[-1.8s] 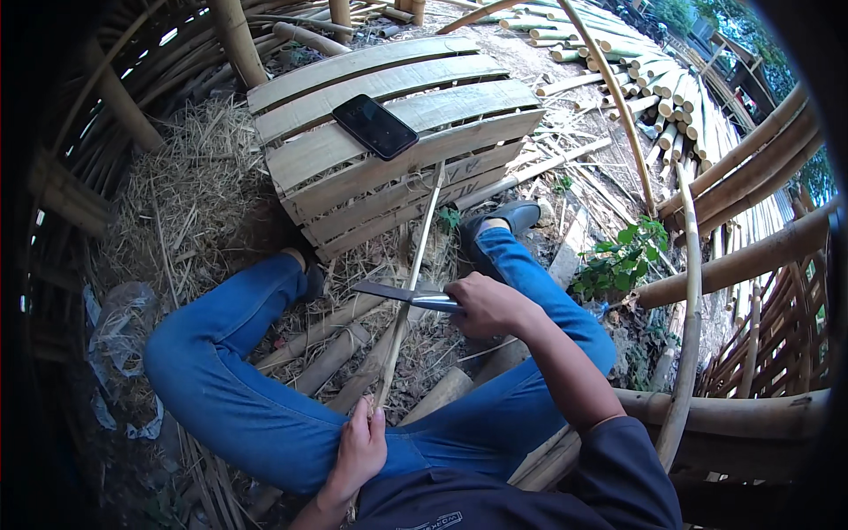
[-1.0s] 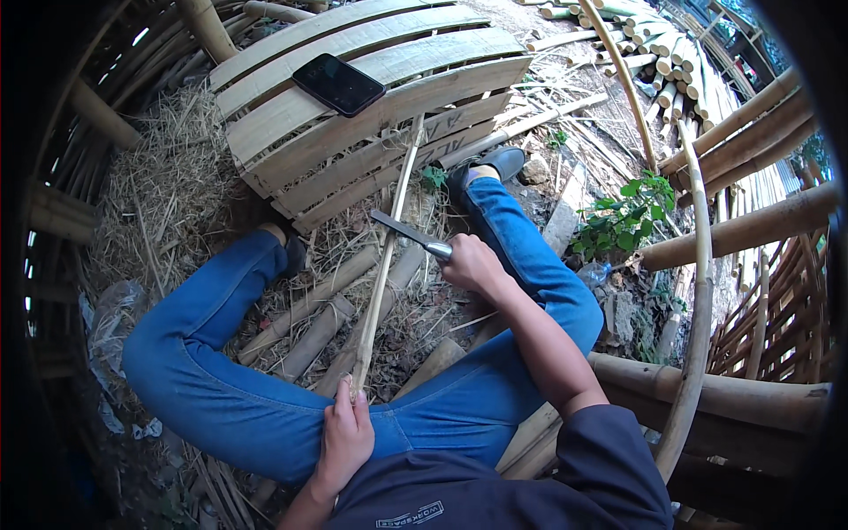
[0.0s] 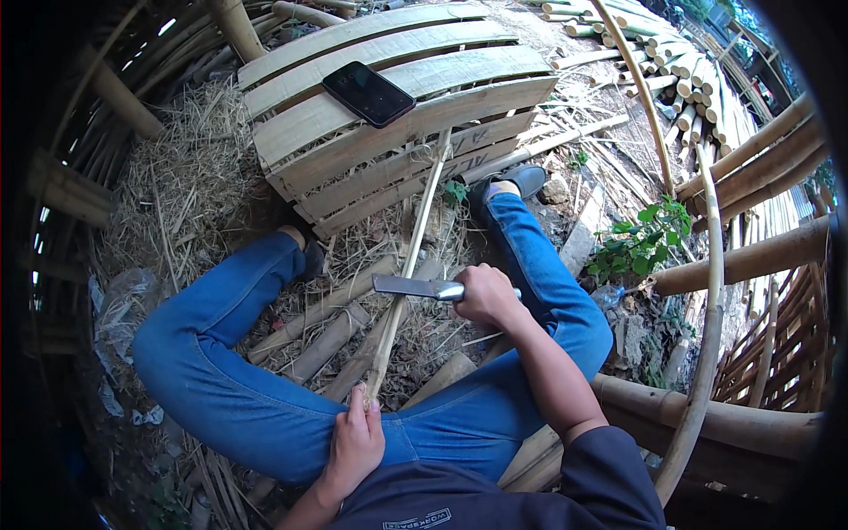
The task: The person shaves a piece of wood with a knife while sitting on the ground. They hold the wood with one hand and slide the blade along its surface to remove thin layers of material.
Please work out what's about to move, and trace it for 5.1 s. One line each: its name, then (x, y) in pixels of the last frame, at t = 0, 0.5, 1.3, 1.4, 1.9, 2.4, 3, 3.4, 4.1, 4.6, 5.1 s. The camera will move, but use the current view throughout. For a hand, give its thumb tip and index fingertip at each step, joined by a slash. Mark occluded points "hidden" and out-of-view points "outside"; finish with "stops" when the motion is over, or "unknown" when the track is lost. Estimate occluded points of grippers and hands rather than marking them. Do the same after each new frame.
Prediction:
knife with metal handle: (432, 289) (430, 282) (440, 255) (439, 262) (441, 237) (445, 229) (455, 192) (473, 191) (460, 208) (464, 212) (462, 234)
right hand: (463, 296)/(464, 289) (461, 292)/(463, 287) (468, 276)/(473, 272) (466, 276)/(471, 270) (468, 258)/(472, 252) (470, 248)/(474, 244) (489, 216)/(491, 209) (497, 214)/(501, 207) (492, 218)/(496, 212) (488, 225)/(496, 217) (474, 261)/(486, 254)

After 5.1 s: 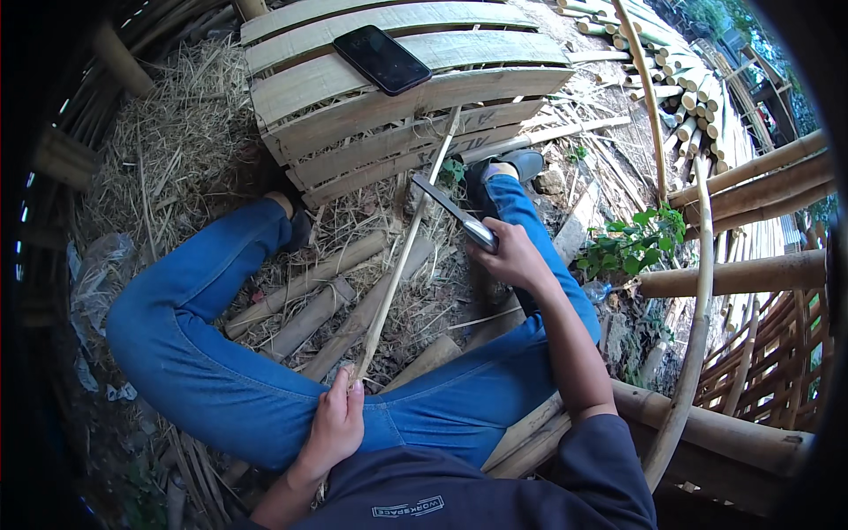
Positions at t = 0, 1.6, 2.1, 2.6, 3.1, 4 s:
knife with metal handle: (460, 215) (417, 240) (410, 252) (410, 234) (423, 210) (435, 205)
right hand: (470, 244)/(482, 238) (438, 258)/(439, 255) (442, 258)/(443, 254) (444, 256)/(445, 250) (453, 236)/(454, 229) (460, 227)/(460, 222)

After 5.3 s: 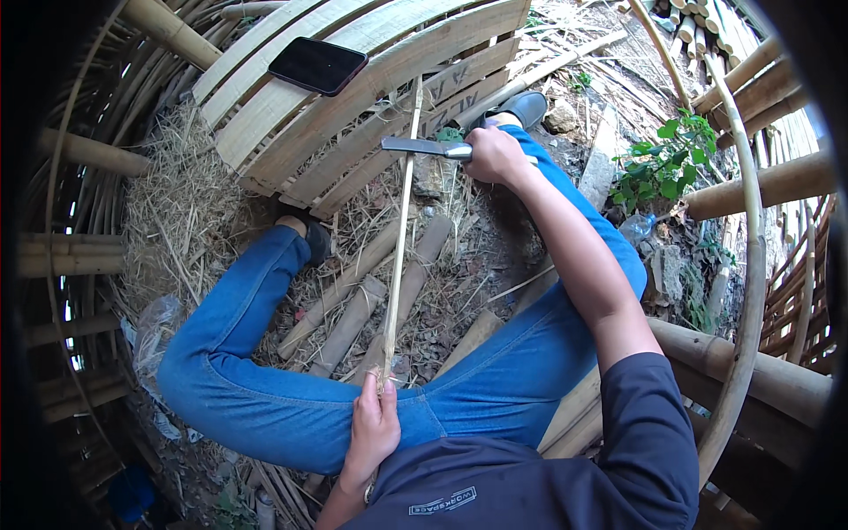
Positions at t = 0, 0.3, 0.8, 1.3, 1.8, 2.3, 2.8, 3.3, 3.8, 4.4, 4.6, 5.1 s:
knife with metal handle: (439, 148) (441, 133) (441, 132) (440, 131) (436, 200) (456, 192) (458, 195) (459, 215) (461, 185) (469, 155) (462, 156) (464, 129)
long thin bamboo strip: (399, 260) (397, 260) (396, 261) (391, 260) (406, 262) (410, 261) (415, 261) (422, 262) stops
left hand: (386, 377)/(391, 373) (388, 378)/(393, 375) (382, 376)/(394, 377) (379, 375)/(393, 378) (397, 375)/(396, 373) (402, 375)/(389, 359) (407, 377)/(395, 363) stops
right hand: (471, 157)/(473, 149) (474, 155)/(473, 146) (465, 154)/(468, 149) (457, 153)/(464, 148) (457, 216)/(475, 211) (485, 213)/(488, 206) (490, 213)/(490, 203) (504, 218)/(509, 208) (507, 184)/(510, 177) (503, 163)/(505, 155) (505, 156)/(507, 145) (505, 136)/(507, 126)

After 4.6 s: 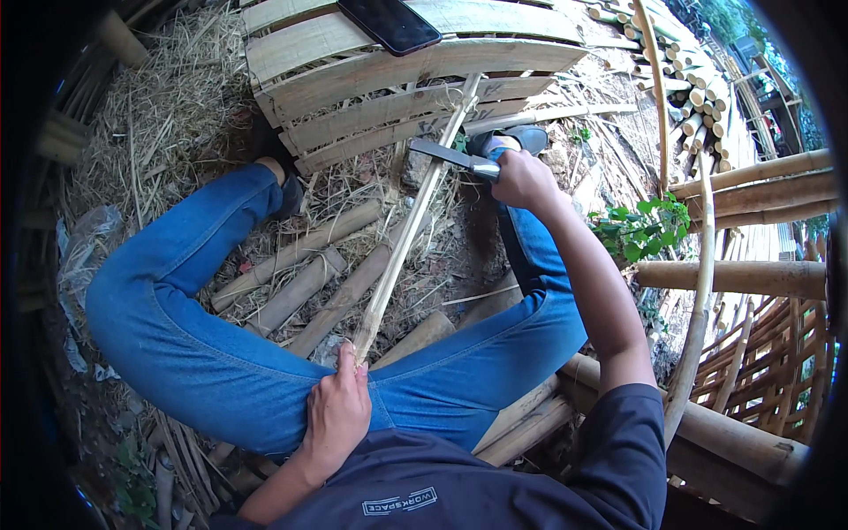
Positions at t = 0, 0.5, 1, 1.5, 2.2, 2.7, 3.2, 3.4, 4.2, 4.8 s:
knife with metal handle: (464, 160) (475, 137) (486, 127) (451, 183) (446, 221) (444, 229) (444, 200) (453, 175) (480, 129) (440, 209)
right hand: (505, 175)/(508, 166) (511, 158)/(514, 149) (514, 154)/(522, 149) (472, 211)/(485, 203) (472, 249)/(472, 243) (475, 235)/(474, 227) (483, 209)/(482, 204) (487, 198)/(486, 194) (506, 157)/(508, 153) (481, 224)/(481, 218)

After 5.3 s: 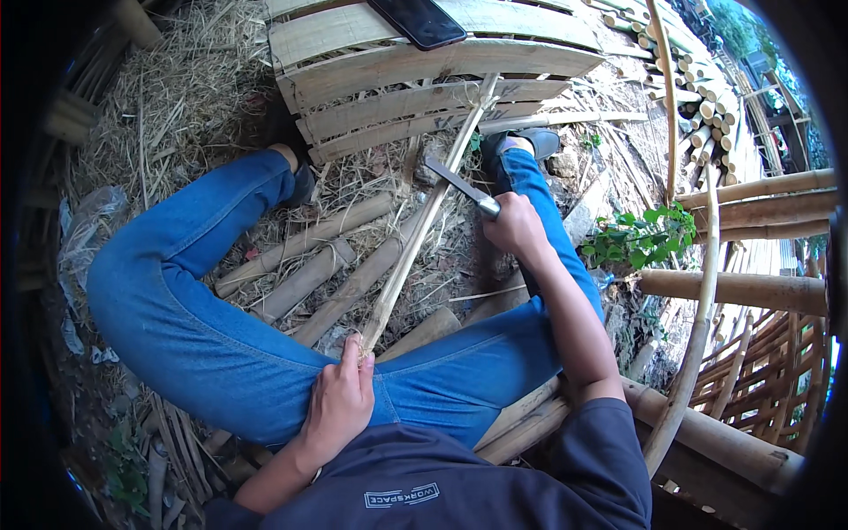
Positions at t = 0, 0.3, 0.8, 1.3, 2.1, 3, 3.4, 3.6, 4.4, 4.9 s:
knife with metal handle: (469, 191) (484, 186) (475, 166) (479, 160) (487, 152) (469, 191) (450, 213) (444, 209) (435, 218) (439, 198)
left hand: (369, 355)/(358, 333) (370, 353)/(361, 334) (370, 352)/(360, 334) (371, 356)/(358, 336) (371, 353)/(362, 334) (370, 353)/(358, 333) (368, 350)/(361, 336) (360, 349)/(354, 336) (360, 345)/(354, 343) (355, 343)/(357, 352)
right hand: (487, 224)/(489, 219) (494, 219)/(495, 215) (503, 192)/(502, 188) (517, 176)/(520, 168) (503, 178)/(511, 172) (489, 215)/(499, 211) (472, 233)/(484, 231) (469, 229)/(480, 226) (463, 231)/(463, 225) (468, 225)/(470, 220)

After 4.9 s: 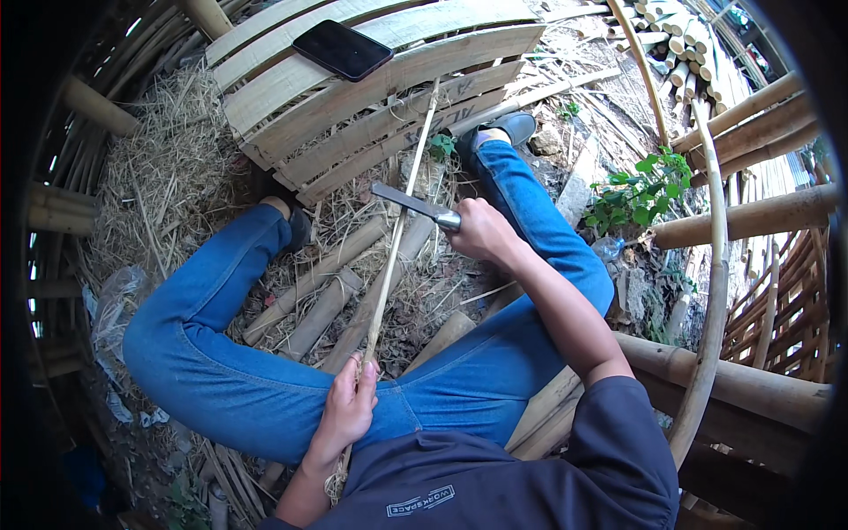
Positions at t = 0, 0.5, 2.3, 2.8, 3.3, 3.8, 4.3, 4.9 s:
knife with metal handle: (427, 208) (426, 212) (446, 159) (454, 137) (465, 122) (441, 181) (439, 199) (428, 246)
left hand: (372, 362)/(377, 369) (378, 359)/(372, 355) (379, 365)/(370, 358) (383, 368)/(369, 355) (385, 368)/(372, 353) (386, 367)/(374, 352) (370, 359)/(384, 365) (366, 364)/(361, 359)
right hand: (460, 227)/(461, 222) (470, 230)/(472, 222) (473, 178)/(475, 174) (489, 156)/(491, 150) (500, 145)/(504, 138) (480, 191)/(489, 183) (455, 226)/(465, 212) (455, 264)/(459, 249)

